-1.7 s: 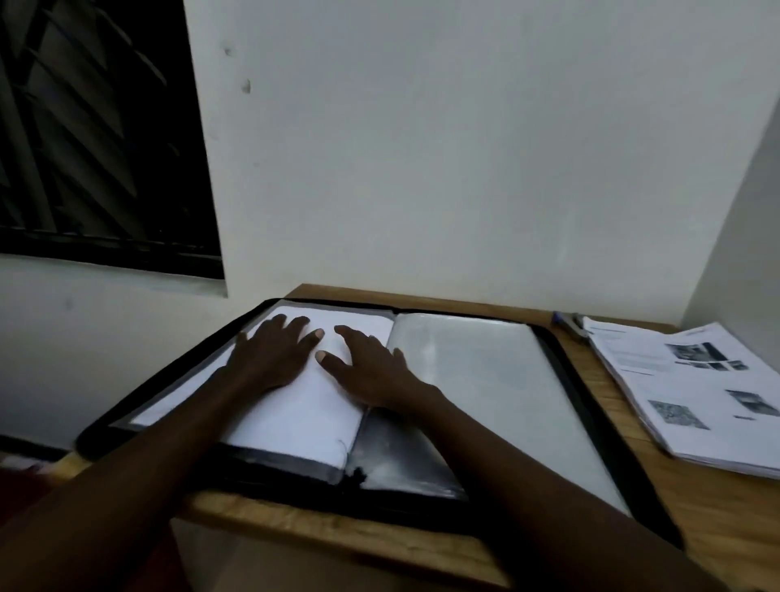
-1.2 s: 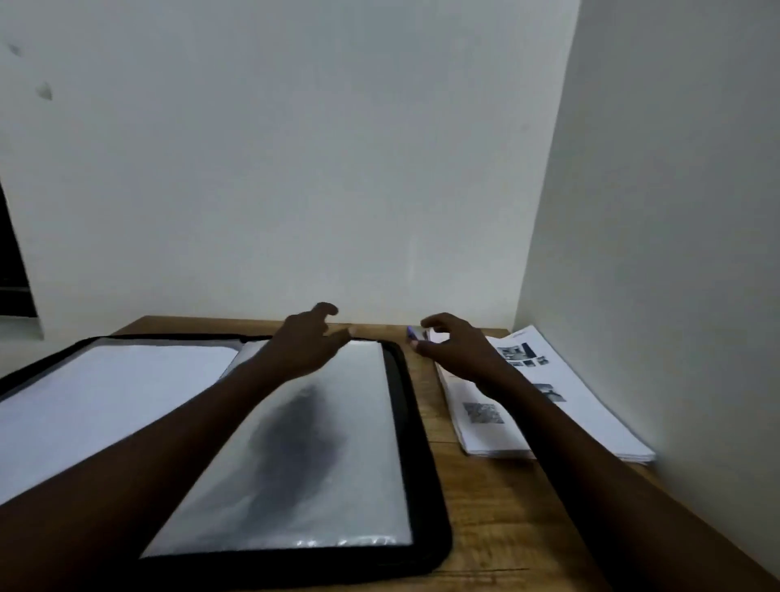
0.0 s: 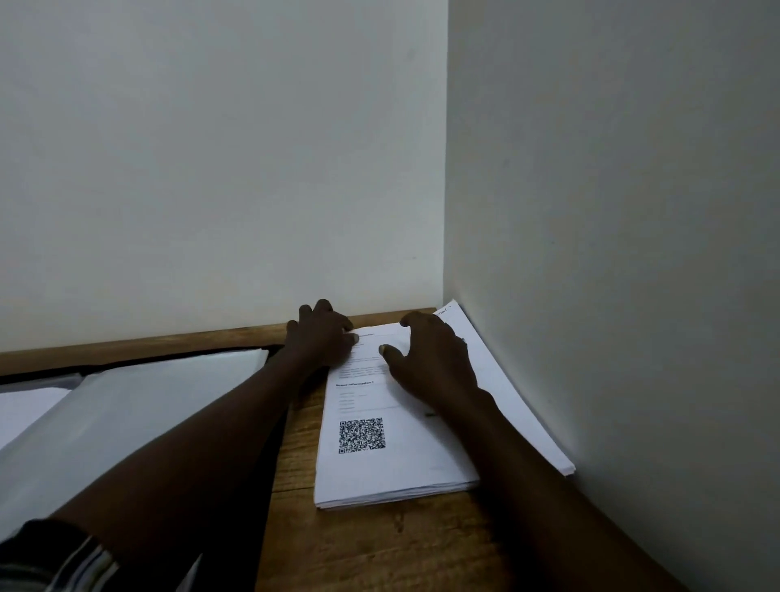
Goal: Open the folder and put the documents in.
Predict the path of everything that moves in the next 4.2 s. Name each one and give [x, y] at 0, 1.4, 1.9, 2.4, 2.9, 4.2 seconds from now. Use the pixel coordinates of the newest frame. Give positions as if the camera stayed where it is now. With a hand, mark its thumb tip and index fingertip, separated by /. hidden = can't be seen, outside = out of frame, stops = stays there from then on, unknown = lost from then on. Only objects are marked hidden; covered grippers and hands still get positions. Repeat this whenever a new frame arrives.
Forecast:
document with photos and QR code: [420, 409] [408, 441] [408, 428] [404, 387] [221, 267] [312, 286]
left hand: [358, 333]/[351, 326] [328, 341]/[327, 320] [304, 325]/[314, 330] [314, 310]/[314, 308] [103, 182]/[117, 166] [157, 362]/[161, 356]
right hand: [384, 341]/[404, 315] [447, 346]/[463, 319] [455, 323]/[455, 324] [464, 269]/[468, 268] [277, 248]/[282, 240] [299, 320]/[324, 326]

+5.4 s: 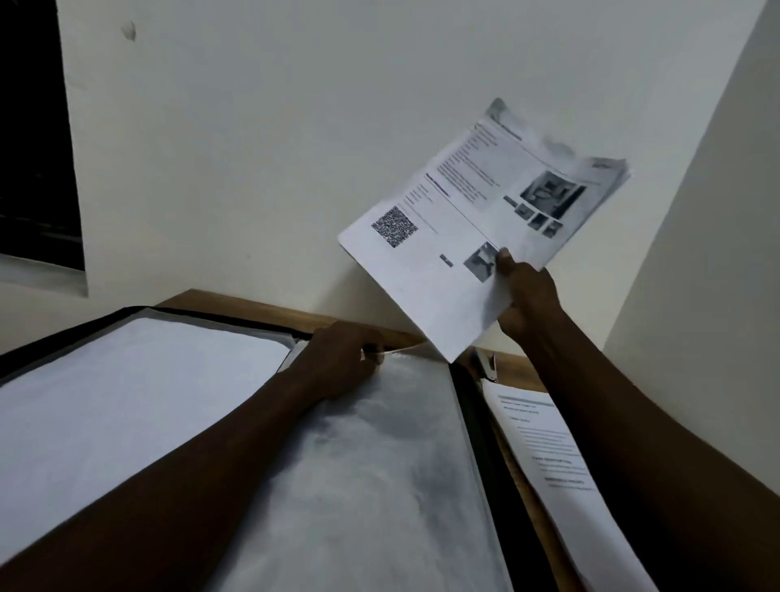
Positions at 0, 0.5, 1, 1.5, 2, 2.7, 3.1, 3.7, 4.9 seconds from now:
black folder with clear sleeves: [250, 458] [251, 451] [242, 449] [233, 449] [234, 453] [235, 453] [244, 444] [252, 439] [238, 444]
document with photos and QR code: [481, 226] [425, 206] [414, 272] [399, 284] [393, 268] [386, 297] [383, 316] [369, 328] [366, 408]
left hand: [375, 364]/[383, 365] [383, 360]/[403, 356] [336, 347]/[337, 347] [317, 340]/[318, 341] [327, 336]/[320, 338] [335, 345]/[315, 346] [361, 352]/[350, 347] [429, 352]/[420, 348] [382, 353]/[380, 351]
right hand: [497, 251]/[502, 260] [436, 237]/[448, 238] [436, 282]/[443, 290] [423, 286]/[434, 298] [429, 274]/[430, 263] [421, 301]/[423, 288] [420, 304]/[421, 316] [424, 328]/[422, 327] [426, 329]/[417, 326]

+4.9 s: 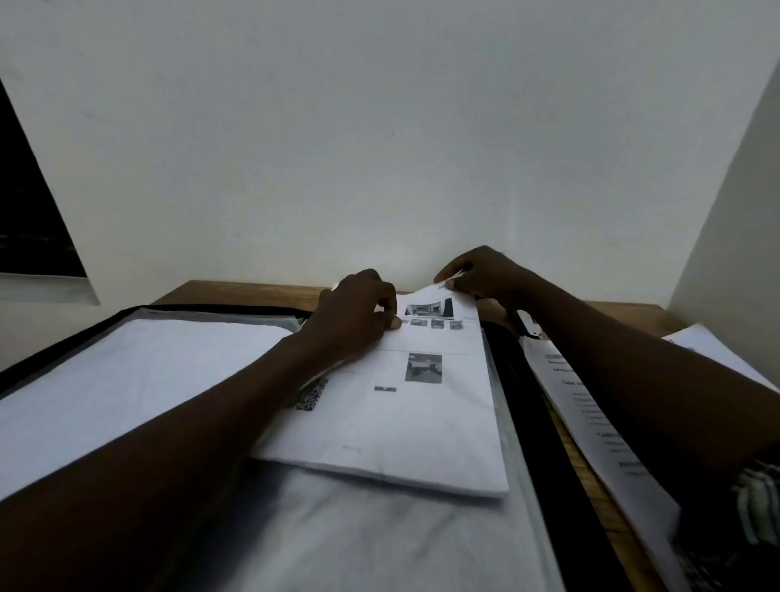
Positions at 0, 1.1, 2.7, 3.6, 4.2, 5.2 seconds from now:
black folder with clear sleeves: [244, 446] [247, 452] [233, 475] [242, 454] stops
document with photos and QR code: [390, 385] [365, 464] [80, 446] [179, 389] stops
left hand: [396, 322]/[390, 321] [387, 306]/[390, 311] outside [70, 401]/[108, 374] [239, 332]/[253, 317] [555, 345]/[523, 316]
right hand: [447, 285]/[437, 283] [418, 305]/[429, 331] [2, 437]/[97, 395] [15, 453]/[79, 382] [280, 352]/[306, 302] [698, 391]/[692, 364]

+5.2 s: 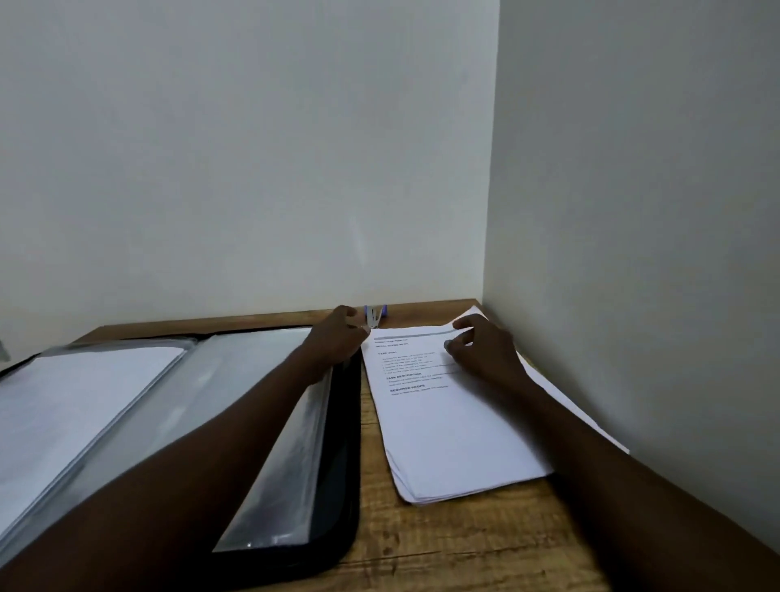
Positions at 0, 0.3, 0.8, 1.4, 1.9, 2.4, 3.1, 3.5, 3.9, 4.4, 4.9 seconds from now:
black folder with clear sleeves: [134, 439] [134, 439] [134, 439] [134, 439] [134, 439] [134, 439] [134, 439] [134, 439] [134, 439] [145, 441] [154, 434]
text document with gray header: [469, 409] [463, 408] [459, 410] [468, 417] [439, 368] [423, 261] [412, 245] [355, 266] [342, 270] [344, 271] [308, 202]
left hand: [367, 328]/[355, 313] [384, 331]/[367, 309] [379, 335]/[369, 311] [389, 325]/[383, 305] [371, 291]/[385, 287] [355, 229]/[366, 222] [372, 264]/[374, 254] [241, 298]/[247, 304] [253, 339]/[248, 334] [249, 339]/[243, 332] [263, 344]/[264, 338]
right hand: [449, 343]/[451, 327] [449, 340]/[446, 324] [449, 335]/[446, 320] [451, 332]/[451, 318] [460, 311]/[499, 279] [494, 235]/[484, 247] [464, 221]/[461, 215] [370, 286]/[372, 293] [341, 304]/[332, 296] [327, 291]/[346, 293] [339, 223]/[344, 225]

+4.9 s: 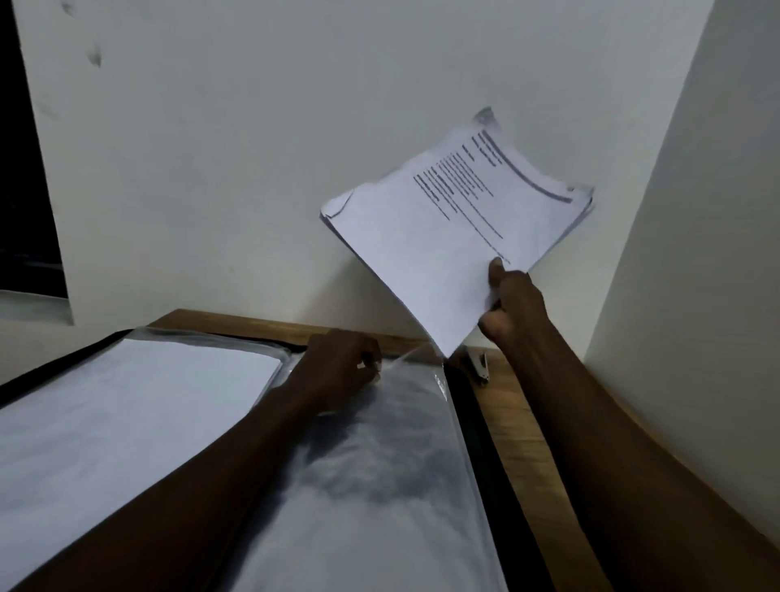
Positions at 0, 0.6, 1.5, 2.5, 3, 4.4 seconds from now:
black folder with clear sleeves: [256, 464] [253, 451] [240, 454] [223, 461] [222, 458] [251, 446]
text document with gray header: [457, 232] [386, 246] [386, 275] [383, 283] [374, 304] [367, 359]
left hand: [373, 376]/[377, 370] [377, 360]/[378, 359] [335, 339]/[319, 342] [327, 357]/[313, 352] [312, 358]/[307, 357] [436, 360]/[425, 353]
right hand: [487, 262]/[482, 263] [420, 263]/[429, 256] [422, 283]/[425, 274] [425, 285]/[424, 278] [413, 310]/[414, 308] [414, 331]/[414, 337]

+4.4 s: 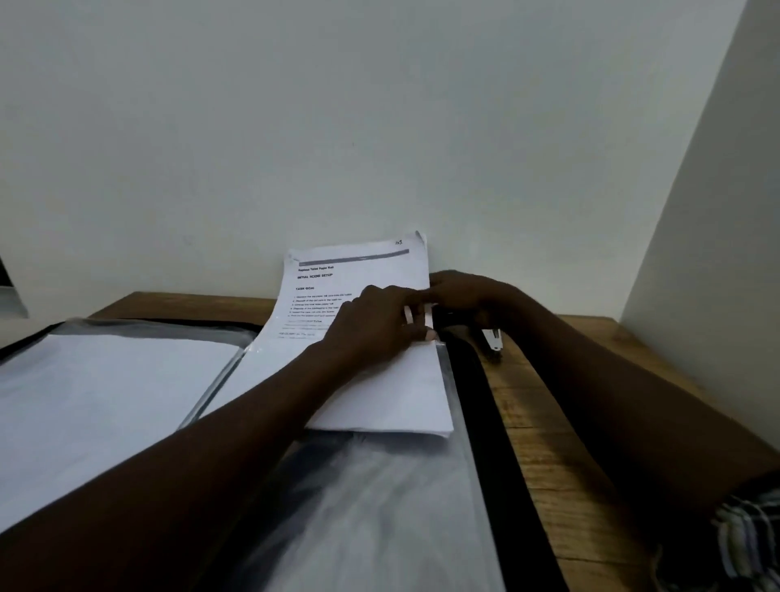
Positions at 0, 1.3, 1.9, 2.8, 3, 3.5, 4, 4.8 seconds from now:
black folder with clear sleeves: [213, 452] [176, 482] [152, 508] [149, 518] [160, 507] [157, 515] [170, 505] outside
text document with gray header: [353, 336] [311, 476] [314, 488] outside outside outside outside [29, 537]
left hand: [435, 333]/[420, 326] [340, 330]/[327, 329] [253, 342]/[232, 297] outside outside outside outside unknown
right hand: [408, 298]/[409, 305] [377, 331]/[406, 361] [383, 356]/[380, 367] outside outside outside outside unknown

